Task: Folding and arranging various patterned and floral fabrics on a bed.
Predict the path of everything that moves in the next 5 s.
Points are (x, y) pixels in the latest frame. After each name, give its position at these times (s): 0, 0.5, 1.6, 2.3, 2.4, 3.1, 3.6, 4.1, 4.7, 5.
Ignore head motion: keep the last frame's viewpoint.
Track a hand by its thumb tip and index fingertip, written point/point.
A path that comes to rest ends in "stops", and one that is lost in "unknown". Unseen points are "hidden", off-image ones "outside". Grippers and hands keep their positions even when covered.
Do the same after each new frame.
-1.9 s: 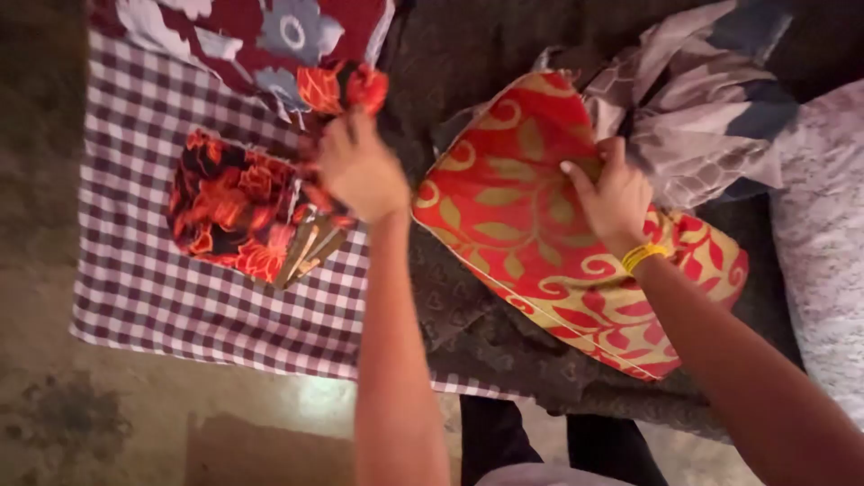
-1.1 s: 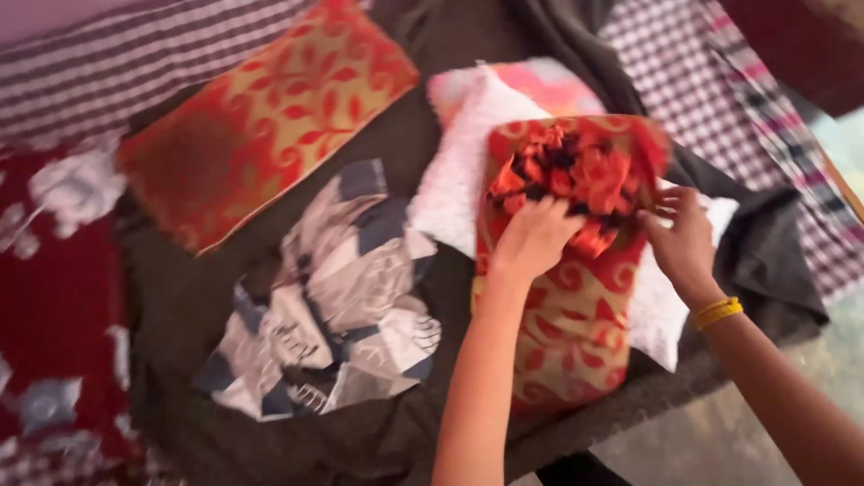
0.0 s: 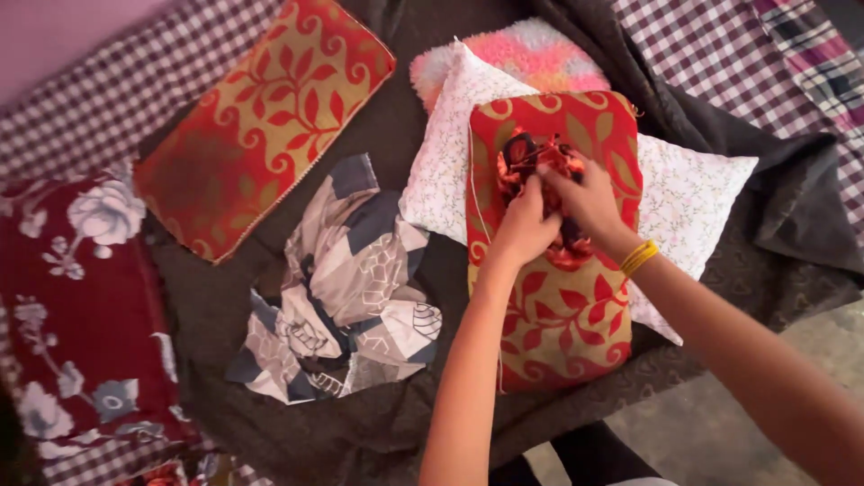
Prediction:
black pillowcase with red flowers: (543, 182) (552, 67) (571, 190) (546, 189) (542, 189) (543, 183) (537, 163) (531, 164) (525, 163) (526, 175)
left hand: (559, 210)/(543, 174) (560, 129)/(510, 99) (468, 233)/(460, 230) (484, 168)/(459, 182) (476, 176)/(437, 198) (505, 153)/(480, 166) (449, 147)/(417, 122) (523, 171)/(510, 133) (516, 175)/(506, 142) (515, 174)/(504, 141)
right hand: (551, 164)/(561, 154) (569, 123)/(562, 88) (659, 239)/(683, 230) (593, 206)/(649, 181) (588, 207)/(657, 174) (610, 141)/(623, 152) (627, 151)/(650, 135) (528, 176)/(540, 141) stops

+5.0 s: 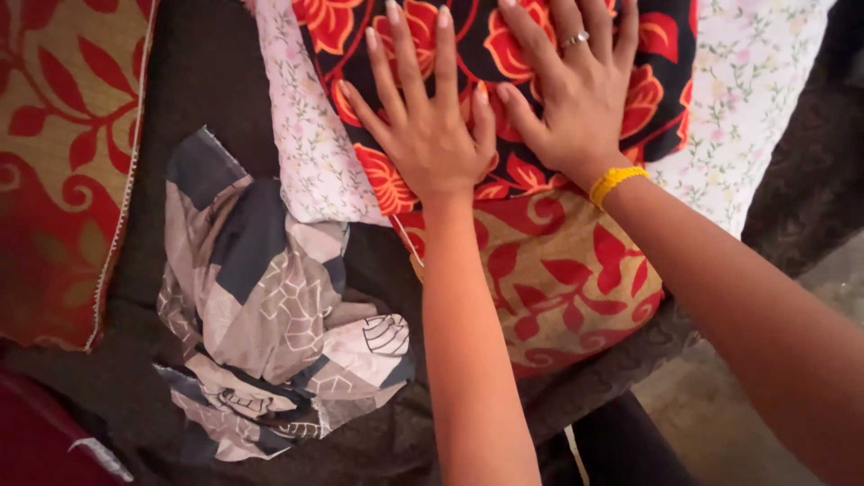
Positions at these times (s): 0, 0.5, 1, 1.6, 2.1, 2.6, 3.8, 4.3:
black pillowcase with red flowers: (499, 74) (521, 54) (525, 59) (462, 76) (473, 72) (471, 82) (507, 65) (522, 83)
left hand: (479, 79)/(440, 16) (442, 87)/(357, 63) outside (201, 41)/outside (280, 64)/(225, 54) outside (490, 19)/outside outside
right hand: (497, 82)/(510, 1) (596, 66)/outside (589, 87)/(629, 2) (551, 98)/(553, 15) (553, 101)/(544, 26) (550, 103)/(538, 34) (539, 121)/(553, 110) (647, 73)/(665, 36)

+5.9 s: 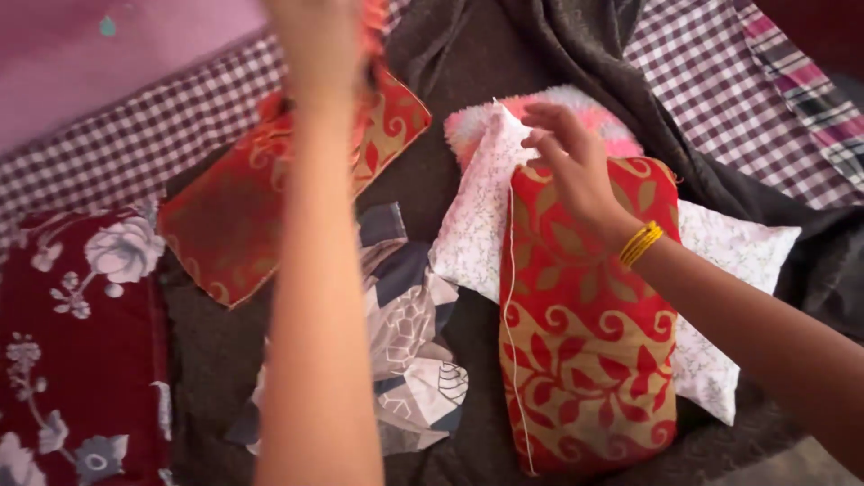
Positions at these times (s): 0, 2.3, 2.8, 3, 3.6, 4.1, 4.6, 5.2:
black pillowcase with red flowers: (362, 88) (397, 115) (427, 112) (445, 106) (453, 113) (458, 114) (466, 138) (483, 151)
left hand: outside/(402, 20) (320, 128)/(312, 116) (345, 140)/(344, 130) (321, 119)/(323, 107) (392, 153)/(383, 143) (387, 150)/(385, 154) (406, 204)/(400, 186) (412, 246)/(406, 225)
right hand: (536, 140)/(532, 111) (562, 88)/(560, 77) (554, 147)/(557, 131) (571, 148)/(570, 141) (580, 158)/(581, 142) (586, 145)/(586, 149) (613, 194)/(618, 190) (612, 238)/(619, 232)

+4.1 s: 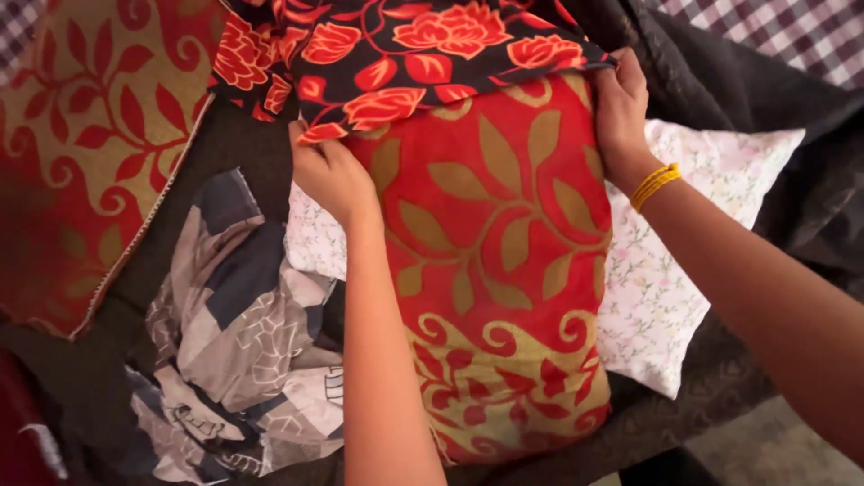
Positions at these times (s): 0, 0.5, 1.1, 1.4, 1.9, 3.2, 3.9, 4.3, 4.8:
black pillowcase with red flowers: (412, 51) (430, 83) (446, 106) (441, 89) (479, 80) (473, 138) (472, 145) (406, 132) (447, 136)
red and gold leaf-patterned pillow: (489, 263) (489, 263) (489, 263) (489, 263) (489, 263) (536, 286) (499, 259) (535, 237) (552, 240)
left hand: (322, 121)/(322, 126) (358, 188)/(346, 166) (380, 232)/(371, 208) (451, 187)/(431, 156) (445, 169)/(445, 147) (536, 248)/(534, 232) (366, 172)/(353, 151) (373, 219)/(364, 199) (417, 249)/(409, 241)
right hand: (600, 66)/(600, 72) (641, 129)/(648, 123) (631, 208)/(642, 199) (601, 154)/(624, 121) (620, 173)/(618, 165) (625, 197)/(636, 205) (573, 188)/(617, 160) (604, 127)/(641, 101) (473, 251)/(488, 207)

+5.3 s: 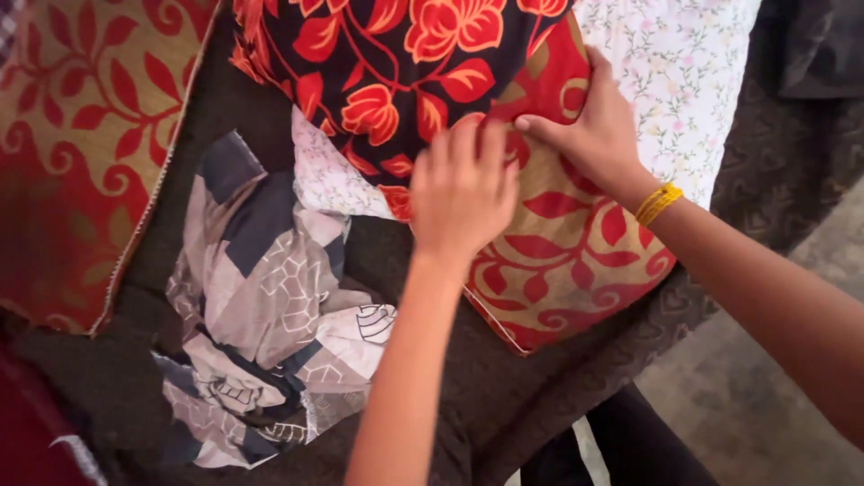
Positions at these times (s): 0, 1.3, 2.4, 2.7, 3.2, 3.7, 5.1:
black pillowcase with red flowers: (398, 74) (438, 104) (385, 96) (373, 107) (366, 124) (368, 126) (428, 202)
red and gold leaf-patterned pillow: (540, 169) (635, 126) (598, 100) (590, 114) (597, 121) (601, 129) (682, 154)
left hand: (506, 160)/(487, 127) (536, 217)/(519, 221) (543, 127)/(514, 104) (511, 20)/outside (508, 36)/(506, 7) (505, 43)/(505, 15) (642, 64)/(617, 46)
right hand: (528, 120)/(588, 45) (536, 223)/(519, 202) (548, 135)/(529, 102) (529, 23)/outside (520, 39)/outside (520, 48)/(523, 14) (599, 166)/(588, 115)

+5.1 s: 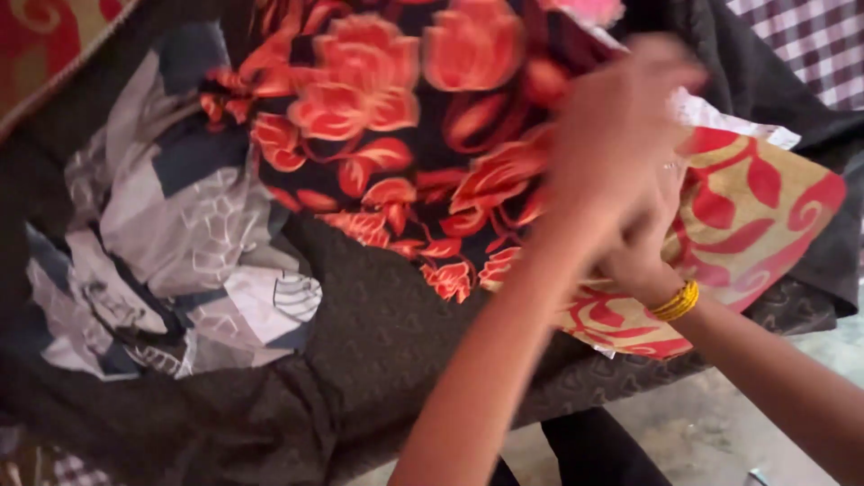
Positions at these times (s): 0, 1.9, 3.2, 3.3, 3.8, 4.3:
black pillowcase with red flowers: (419, 135) (454, 66) (465, 115) (465, 118) (526, 120) (504, 112)
red and gold leaf-patterned pillow: (661, 216) (602, 124) (579, 163) (563, 175) (587, 200) (561, 180)
left hand: (686, 116)/(676, 84) (431, 89)/(431, 72) unknown
right hand: (590, 188)/(610, 136) (493, 129)/(504, 54) (619, 98)/(624, 26) (615, 102)/(624, 33) (558, 223)/(598, 167) (464, 229)/(511, 172)

